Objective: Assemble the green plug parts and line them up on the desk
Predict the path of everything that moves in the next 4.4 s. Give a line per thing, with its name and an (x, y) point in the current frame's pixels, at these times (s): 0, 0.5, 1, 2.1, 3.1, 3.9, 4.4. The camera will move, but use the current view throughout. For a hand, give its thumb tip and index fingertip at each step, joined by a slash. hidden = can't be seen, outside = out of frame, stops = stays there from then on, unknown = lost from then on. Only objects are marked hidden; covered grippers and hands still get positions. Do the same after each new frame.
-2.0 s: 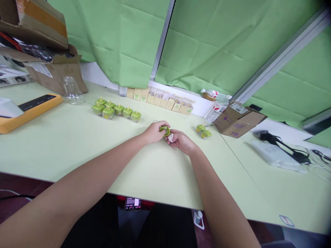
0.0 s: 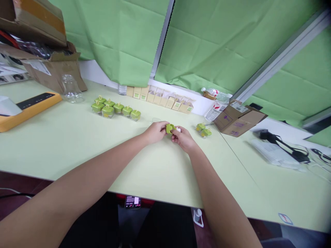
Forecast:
small white plug insert: (178, 129) (178, 130) (176, 130) hidden (175, 134) (174, 126) (174, 125)
left hand: (166, 131)/(173, 127) (166, 130)/(171, 127) (165, 129)/(171, 125) (165, 129)/(171, 127) (164, 128)/(170, 127) (163, 125)/(168, 126) (168, 119)/(168, 124)

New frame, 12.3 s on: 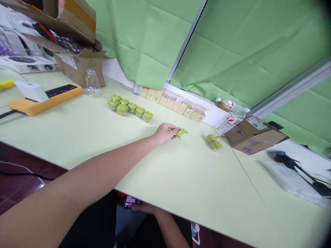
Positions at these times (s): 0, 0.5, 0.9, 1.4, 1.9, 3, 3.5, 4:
green plastic plug shell: (182, 133) (182, 133) (181, 133) (181, 135) (180, 130) (177, 128) (183, 132) (184, 133)
small white plug insert: hidden hidden hidden hidden (197, 131) (184, 139) (183, 142) hidden
left hand: (180, 128)/(180, 132) (180, 128)/(180, 133) (179, 128)/(180, 132) (180, 129)/(180, 135) (178, 126)/(178, 130) (177, 124)/(177, 125) (183, 129)/(182, 130) (186, 141)/(193, 129)

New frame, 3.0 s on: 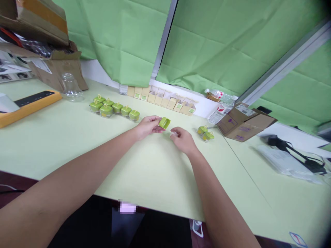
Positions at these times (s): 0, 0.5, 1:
green plastic plug shell: (164, 123) (170, 126) (171, 127)
left hand: (163, 119)/(164, 121) (170, 123)/(169, 125) (173, 135)/(179, 123)
right hand: (172, 135)/(170, 131) (170, 127)/(170, 125) (172, 127)/(172, 128)

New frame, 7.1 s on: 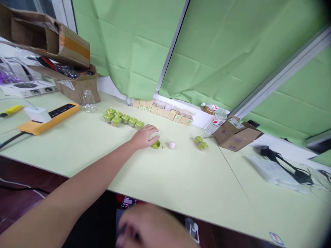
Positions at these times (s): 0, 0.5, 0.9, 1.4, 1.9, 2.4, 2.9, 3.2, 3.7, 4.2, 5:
green plastic plug shell: (156, 144) (157, 144) (158, 143) (161, 142) (164, 145) (164, 145) (164, 143) (164, 144) (162, 144) (162, 144) (166, 141)
small metal plug pin: (163, 146) (164, 146) (164, 147) (167, 140) hidden hidden hidden hidden hidden hidden hidden
left hand: (159, 138)/(160, 134) (159, 150)/(162, 141) (158, 148)/(161, 139) (161, 147)/(167, 141) (163, 147)/(171, 142) (163, 146)/(171, 142) (163, 145)/(170, 140) (164, 146)/(170, 142) (164, 146)/(169, 141) (163, 147)/(169, 141) (166, 140)/(166, 140)
right hand: (127, 235)/(124, 230) (164, 147)/(164, 144) (165, 147)/(165, 146) (167, 143)/(165, 140) (167, 144)/(164, 144) (167, 144)/(165, 146) (165, 143)/(165, 141) (166, 144)/(163, 143) (165, 144)/(164, 142) (165, 144)/(164, 143) (167, 141)/(167, 140)

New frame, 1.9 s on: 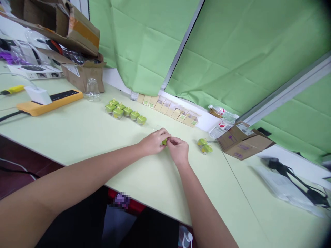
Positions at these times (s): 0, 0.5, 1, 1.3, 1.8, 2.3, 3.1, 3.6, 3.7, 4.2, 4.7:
left hand: (163, 143)/(172, 140) (164, 143)/(172, 139) (164, 142)/(172, 138) (164, 143)/(172, 139) (164, 143)/(171, 138) (164, 144)/(171, 138) (167, 137)/(167, 137) stops
right hand: (168, 141)/(165, 141) (168, 141)/(165, 144) (166, 140)/(166, 138) (167, 141)/(164, 140) (166, 140)/(165, 139) (166, 140)/(165, 140) (168, 138)/(168, 137) (168, 138)/(170, 138) (168, 137)/(170, 138) (167, 138)/(169, 135) (167, 137)/(171, 137)

